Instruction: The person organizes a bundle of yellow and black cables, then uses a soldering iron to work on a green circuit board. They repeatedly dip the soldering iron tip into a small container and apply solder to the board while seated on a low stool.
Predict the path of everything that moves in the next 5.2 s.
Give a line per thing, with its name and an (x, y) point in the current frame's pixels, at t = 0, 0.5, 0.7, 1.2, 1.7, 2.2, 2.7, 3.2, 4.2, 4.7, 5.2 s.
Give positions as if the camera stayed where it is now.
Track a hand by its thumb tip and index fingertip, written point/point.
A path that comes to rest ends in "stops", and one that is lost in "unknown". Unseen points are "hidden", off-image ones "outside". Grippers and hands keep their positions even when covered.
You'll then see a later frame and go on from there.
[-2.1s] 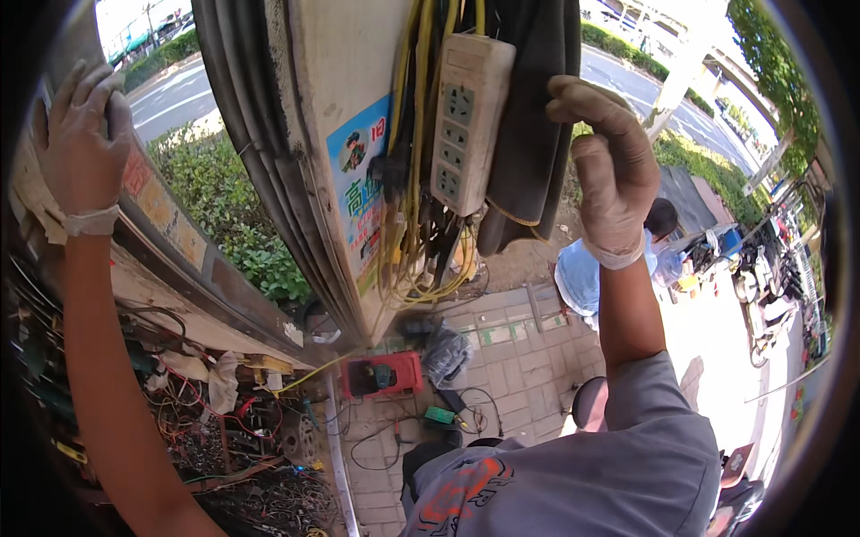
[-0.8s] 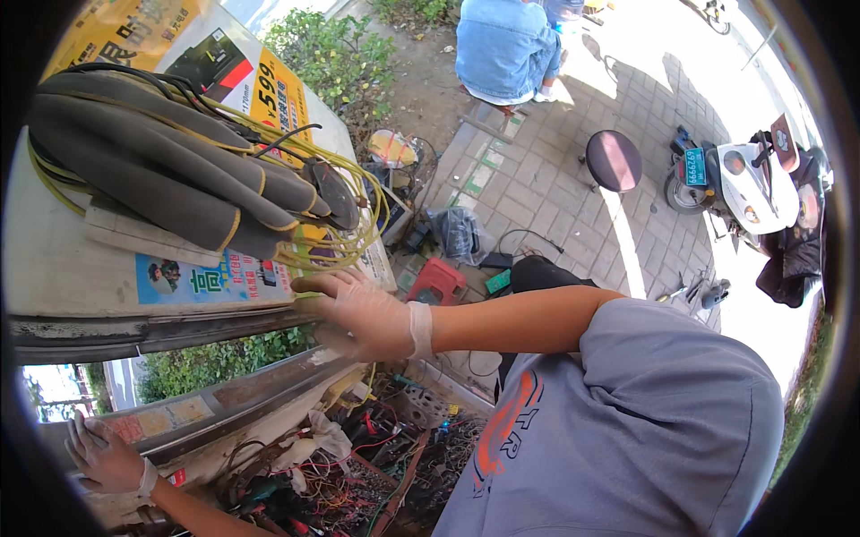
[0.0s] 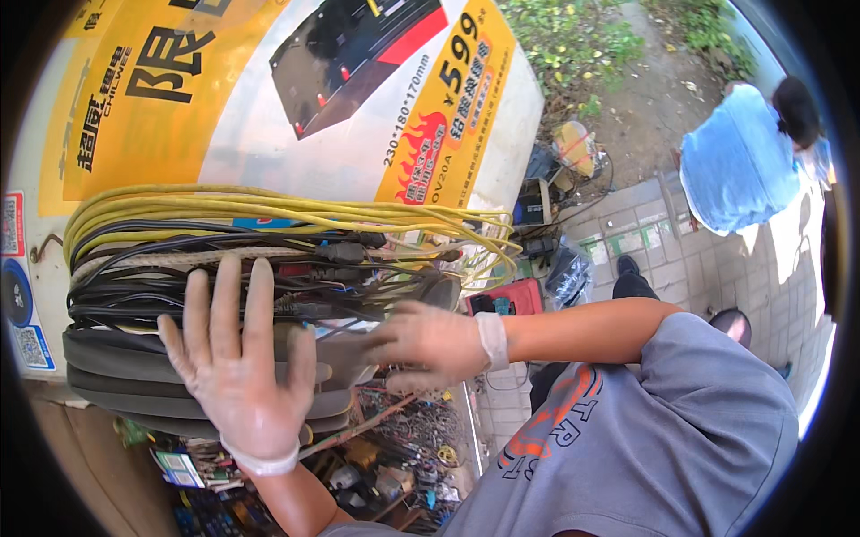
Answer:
coiled yellow cable: (289, 205) (285, 168) (288, 188) (292, 302) (269, 336) (270, 345) (278, 290) (280, 222) stops
black power cord with plug: (316, 250) (316, 250) (316, 250) (316, 250) (316, 250) (236, 240) (267, 230) (151, 140) hidden hidden (392, 326)
left hand: (281, 362)/(240, 301) (281, 353)/(258, 312) (309, 306)/(296, 261) (333, 311)/(289, 264) (290, 362)/(283, 320) (273, 239)/(257, 209) (270, 234)/(257, 188) (109, 196)/(105, 202) unknown
right hand: (393, 379)/(370, 354) (385, 194)/(381, 175) (389, 206)/(388, 192) (428, 324)/(406, 304) (342, 365)/(311, 305) (354, 387)/(322, 319) (306, 313)/(288, 215) (136, 1)/(126, 43) unknown

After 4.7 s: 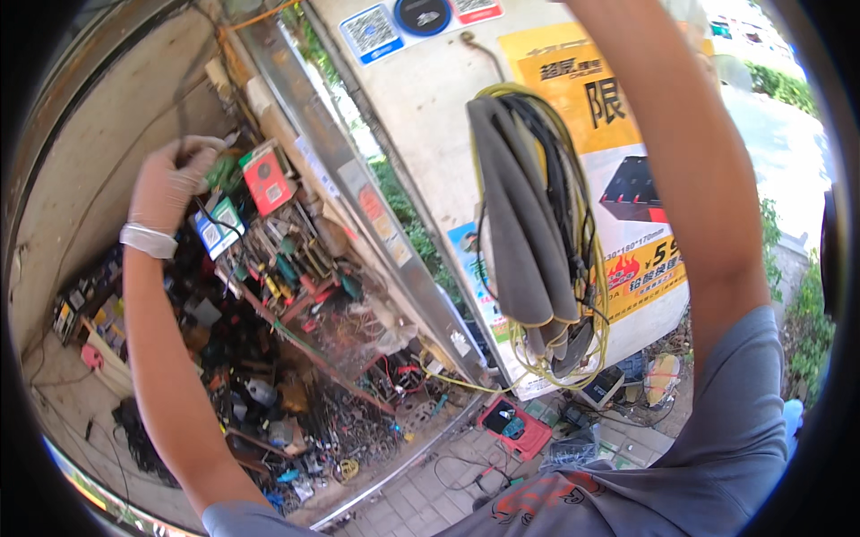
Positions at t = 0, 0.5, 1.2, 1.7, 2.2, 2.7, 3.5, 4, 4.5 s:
black power cord with plug: (184, 141) (471, 351) (468, 526) outside (432, 505) (469, 492) stops
left hand: (204, 152)/(211, 148) (317, 389)/(348, 397) (372, 515)/(379, 510) (349, 528)/(343, 527) (376, 494)/(378, 485) (366, 480)/(367, 472) (404, 485)/(405, 480) (363, 506)/(364, 504) (432, 497)/(435, 494)

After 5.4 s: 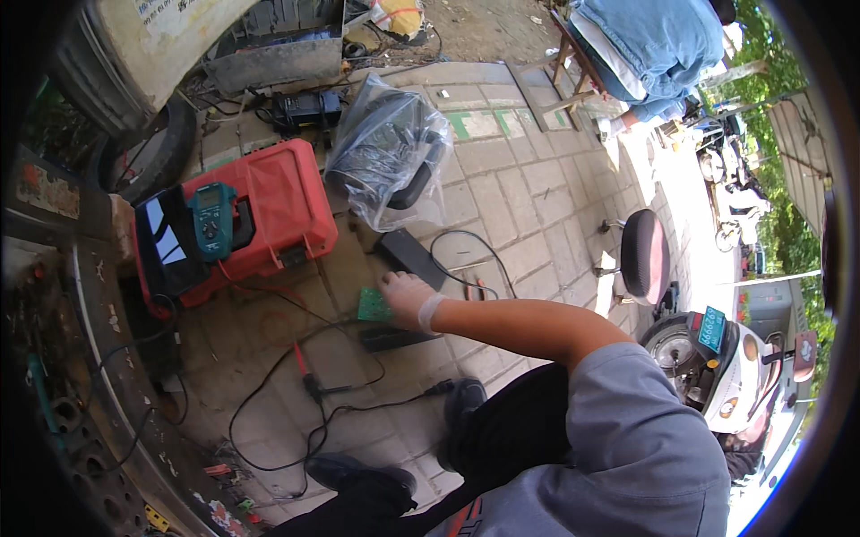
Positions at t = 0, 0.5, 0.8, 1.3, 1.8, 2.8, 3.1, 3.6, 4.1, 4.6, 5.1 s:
green circuit board: (379, 306) (374, 293) (401, 322) (397, 366) (427, 409) (428, 430) (416, 377) (393, 336) (385, 336) (409, 338) (409, 338)
open black charger case half: (398, 337) (398, 337) (398, 337) (400, 415) (433, 470) (465, 473) (419, 406) hidden hidden hidden hidden
right hand: (393, 317)/(388, 292) (388, 313)/(379, 274) (408, 351)/(390, 297) (413, 386)/(382, 346) (460, 418)/(392, 394) (471, 438)/(396, 405) (437, 405)/(390, 355) (412, 349)/(394, 316) (392, 353)/(378, 309) (325, 409)/(305, 372) (294, 501)/(263, 453)

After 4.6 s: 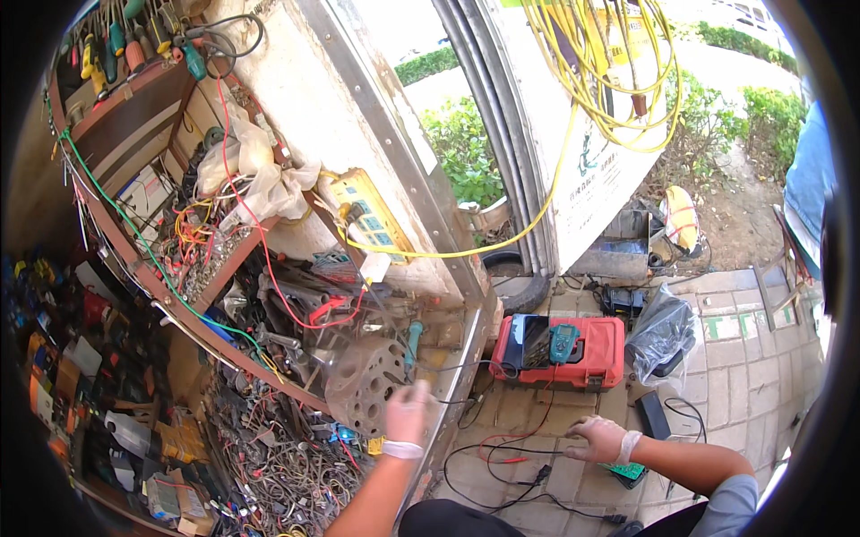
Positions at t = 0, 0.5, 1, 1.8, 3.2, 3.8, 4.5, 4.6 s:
teal-handled soldering iron: (411, 352) (404, 351) (393, 397) (546, 401) (590, 405) (552, 420) (556, 424) (574, 421)
left hand: (431, 384)/(436, 394) (394, 352)/(403, 363) (376, 424)/(389, 430) (560, 477)/(547, 451) (583, 444)/(594, 415) (536, 431)/(539, 420) (550, 439)/(552, 436) (566, 434)/(569, 430)
right hand: (566, 456)/(566, 437) (525, 471)/(526, 448) (527, 475)/(526, 455) (563, 464)/(530, 445) (614, 447)/(599, 417) (680, 442)/(682, 441) (658, 502)/(664, 495) (670, 514)/(675, 504)

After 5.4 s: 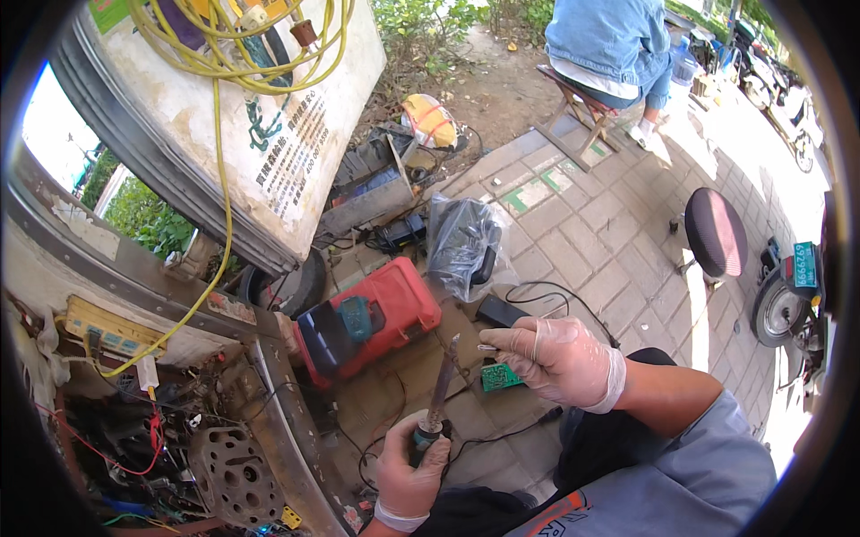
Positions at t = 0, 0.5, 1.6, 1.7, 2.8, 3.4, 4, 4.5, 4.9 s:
teal-handled soldering iron: (429, 427) (428, 438) (431, 442) (432, 443) (431, 438) (431, 442) (440, 441) stops
short silver solder stick: (486, 348) (476, 350) (475, 358) (485, 329) (480, 335) (482, 350) (461, 377) (465, 368) (469, 355)
left hand: (449, 440)/(423, 416) (448, 446)/(425, 420) (446, 454)/(427, 427) (447, 454)/(428, 427) (451, 448)/(425, 426) (446, 449)/(435, 428) (447, 449)/(450, 430) (442, 452)/(457, 435) (434, 454)/(463, 440)
right hand: (504, 358)/(487, 337) (500, 369)/(492, 347) (503, 344)/(505, 331) (506, 338)/(507, 324) (500, 354)/(496, 337) (505, 364)/(493, 341) (492, 390)/(485, 371) (494, 383)/(492, 364) (493, 386)/(491, 367)

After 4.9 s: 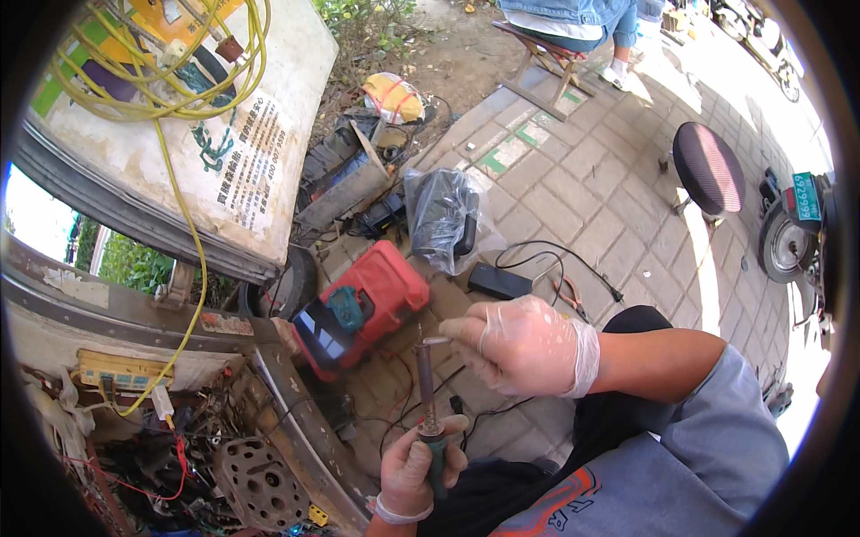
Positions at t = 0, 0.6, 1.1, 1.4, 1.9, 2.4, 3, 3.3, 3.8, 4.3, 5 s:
teal-handled soldering iron: (431, 432) (427, 438) (410, 405) (411, 386) (416, 381) (399, 407) (399, 413) (388, 419) (366, 430) (373, 461) (371, 472)
short silver solder stick: (437, 340) (440, 330) (505, 307) (533, 300) hidden hidden hidden hidden hidden hidden hidden
left hand: (419, 443)/(455, 422) (396, 441)/(464, 435) (398, 413)/(426, 393) (414, 395)/(419, 374) (433, 388)/(419, 367) (404, 422)/(389, 397) (416, 425)/(410, 400) (401, 433)/(406, 409) (379, 444)/(378, 415) (382, 483)/(367, 449) (378, 495)/(369, 456)
right hand: (467, 369)/(462, 350) (459, 357)/(448, 335) (516, 309)/(523, 307) (553, 315)/(558, 314) (532, 365)/(527, 351) (443, 455)/(432, 428) (440, 453)/(423, 441) (426, 458)/(418, 440) (391, 469)/(395, 436) (406, 480)/(406, 456) (405, 493)/(413, 463)

